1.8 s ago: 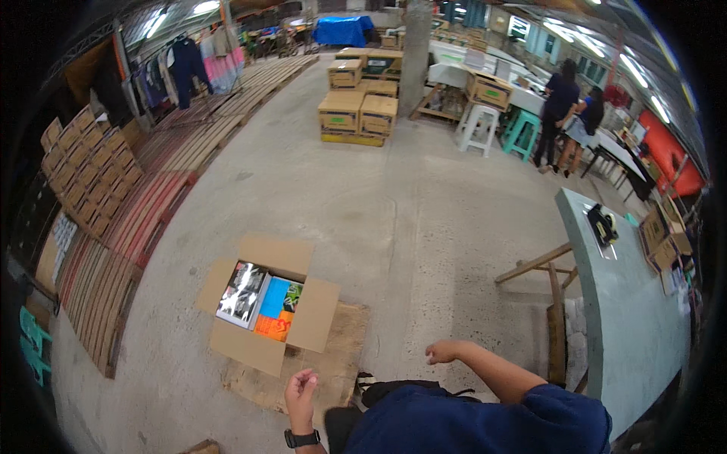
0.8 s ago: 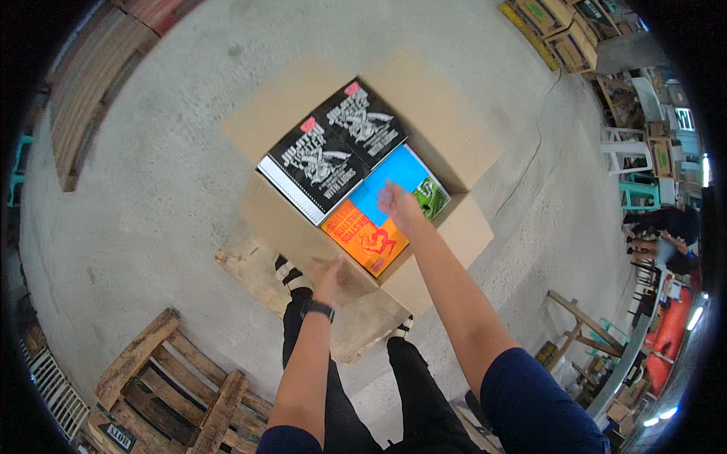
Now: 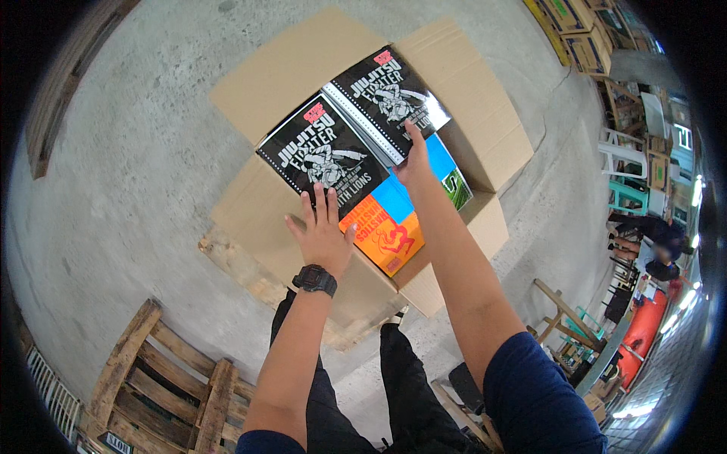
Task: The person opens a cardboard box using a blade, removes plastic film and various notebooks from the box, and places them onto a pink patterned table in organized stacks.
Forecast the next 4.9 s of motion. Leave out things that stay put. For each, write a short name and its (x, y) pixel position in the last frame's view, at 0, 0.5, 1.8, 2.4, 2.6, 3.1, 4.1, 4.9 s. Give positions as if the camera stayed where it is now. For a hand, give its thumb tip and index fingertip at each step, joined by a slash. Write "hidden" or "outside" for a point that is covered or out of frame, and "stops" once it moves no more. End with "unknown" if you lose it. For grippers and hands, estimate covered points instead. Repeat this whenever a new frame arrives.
stack of black Jiujitsu notebooks: (389, 100) (431, 103) (302, 174) (310, 177) (313, 178) (395, 346) outside outside
stack of black Jiujitsu notebooks: (320, 157) (320, 157) (348, 142) (349, 143) (366, 133) (502, 308) outside outside
left hand: (351, 223)/(331, 191) (345, 217)/(323, 183) (291, 193)/(281, 176) unknown
right hand: (410, 121)/(395, 125) (453, 147)/(447, 137) (350, 114)/(362, 136) (339, 134)/(353, 141) (360, 141)/(351, 136) (491, 341)/(473, 284) outside outside

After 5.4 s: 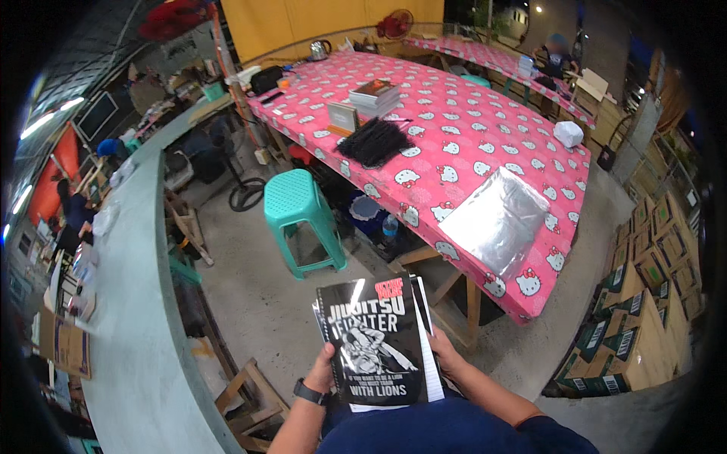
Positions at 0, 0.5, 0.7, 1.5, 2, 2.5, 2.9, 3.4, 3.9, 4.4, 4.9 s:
stack of black Jiujitsu notebooks: (369, 343) (340, 197) (336, 135) (380, 87) (380, 85) (372, 70) (372, 70) hidden hidden hidden hidden
stack of black Jiujitsu notebooks: (418, 335) (373, 193) (340, 136) (377, 90) (376, 87) (372, 78) (372, 78) hidden hidden hidden hidden
left hand: (327, 346)/(355, 334) (313, 186)/(327, 188) (311, 124)/(323, 127) (367, 78)/(369, 84) (369, 71)/(377, 79) (359, 56)/(365, 55) (416, 171)/(428, 176) (542, 436)/(543, 435) unknown
right hand: (422, 334)/(409, 325) (370, 184)/(365, 187) (366, 126)/(358, 133) (388, 90)/(389, 100) (382, 82)/(394, 96) (327, 36)/(329, 38) (216, 119)/(219, 127) outside outside outside unknown

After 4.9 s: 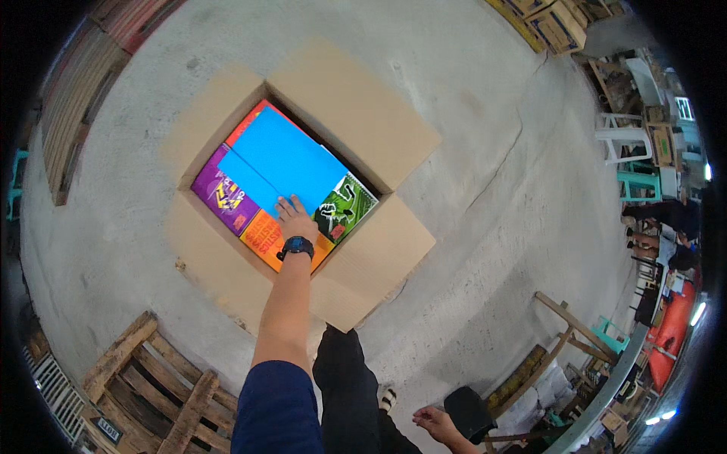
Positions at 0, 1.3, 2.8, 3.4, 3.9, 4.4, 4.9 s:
blue plastic sheet: (282, 166) outside (570, 443) stops
black tape dispenser: (629, 383) (629, 383) (628, 387) (628, 398) (581, 448) stops
left hand: (303, 217)/(294, 194) outside (551, 436)/(555, 429) (564, 446)/(572, 439) (572, 440)/(581, 434) (526, 432)/(534, 423) (395, 447)/(392, 440)
right hand: (417, 419)/(418, 417) outside (616, 402)/(619, 405) (620, 413)/(617, 411) outside outside (573, 451)/outside

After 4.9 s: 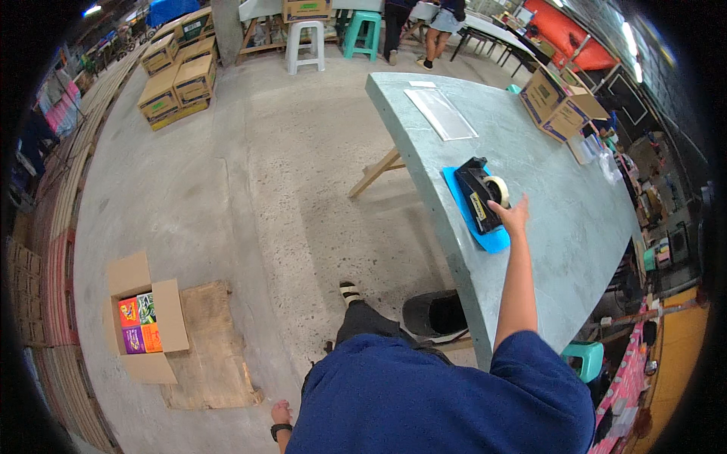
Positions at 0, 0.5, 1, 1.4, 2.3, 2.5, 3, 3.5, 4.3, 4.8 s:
blue plastic sheet: (475, 210) (475, 210) (478, 209) (480, 205) (464, 153) (455, 151) (453, 150) (453, 150) (453, 150) hidden
black tape dispenser: (480, 195) (481, 193) (489, 186) (500, 188) (475, 130) (464, 131) (455, 132) (458, 147) hidden hidden
left hand: (285, 398)/(285, 396) (352, 269)/(354, 261) (449, 185)/(440, 186) (458, 190)/(452, 195) (438, 151)/(433, 157) (427, 154)/(428, 160) (420, 151)/(418, 144) (254, 351)/(251, 349) (176, 376)/(177, 374) (151, 351)/(159, 358)
right hand: (492, 203)/(524, 194) (486, 212)/(505, 199) (491, 213)/(504, 208) (501, 213)/(506, 213) (479, 149)/(488, 150) (467, 150)/(479, 147) (458, 153)/(476, 141) (331, 276)/(323, 271) (199, 335)/(200, 330) (169, 348)/(170, 338)

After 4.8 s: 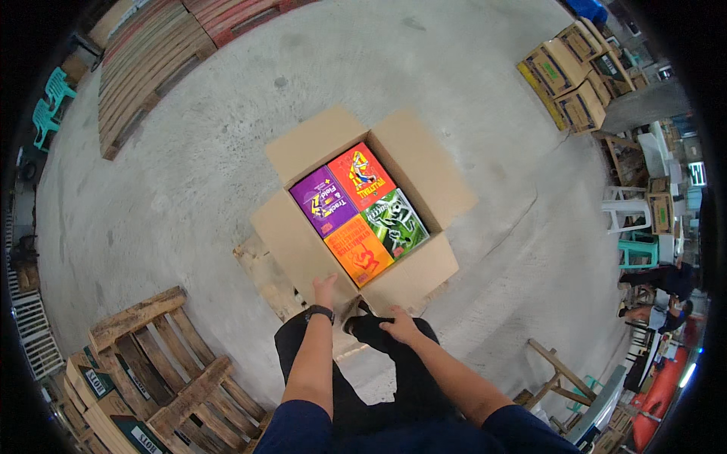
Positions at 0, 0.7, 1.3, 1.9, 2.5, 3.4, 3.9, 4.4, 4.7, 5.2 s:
thick stack of purple Track & Field notebooks: (324, 201) (324, 201) (318, 201) (320, 198) (322, 196) (331, 240) (304, 256) (270, 278) (256, 290) (242, 294)
thin bunch of purple Track & Field notebooks: hidden hidden hidden hidden hidden (377, 236) (348, 246) (353, 204) (323, 205) (317, 202)
left hand: (332, 274)/(321, 276) (317, 206)/(293, 207) (305, 191)/(307, 190) (313, 197)/(305, 197) (319, 196)/(307, 195) (305, 239)/(318, 228) (279, 259)/(290, 246) (247, 276)/(258, 263) (242, 278)/(255, 270) (231, 285)/(243, 277)
right hand: (380, 327)/(386, 313) (378, 272)/(383, 264) (377, 271)/(386, 268) (377, 271)/(386, 267) (384, 274)/(398, 264) (366, 240)/(363, 232) (349, 250)/(345, 248) (370, 208)/(369, 200) (332, 192)/(335, 187) (329, 192)/(335, 184)

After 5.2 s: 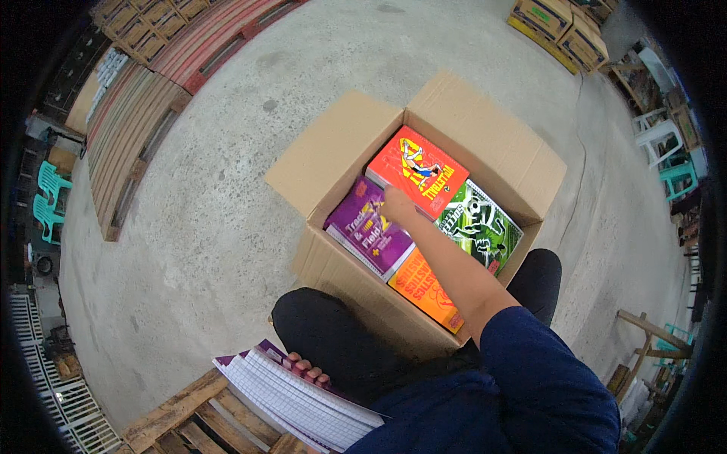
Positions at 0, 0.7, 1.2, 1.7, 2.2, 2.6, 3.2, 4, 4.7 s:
thick stack of purple Track & Field notebooks: (295, 397) (288, 393) (384, 266) (524, 255) (529, 270) (527, 273) (523, 258) (522, 256) (521, 263)
left hand: (276, 374)/(291, 359) (273, 370)/(290, 353) (371, 293)/(366, 264) (355, 230)/(348, 229) (345, 234)/(343, 235) (352, 221)/(349, 228) (383, 226)/(349, 234) (380, 221)/(355, 229) (344, 222)/(355, 231)
right hand: (384, 207)/(388, 196) (382, 209)/(381, 189) (451, 281)/(428, 241) (547, 276)/(533, 256) (554, 295)/(539, 274) (553, 297)/(540, 274) (550, 277)/(536, 257) (548, 275)/(534, 256) (548, 283)/(537, 264)

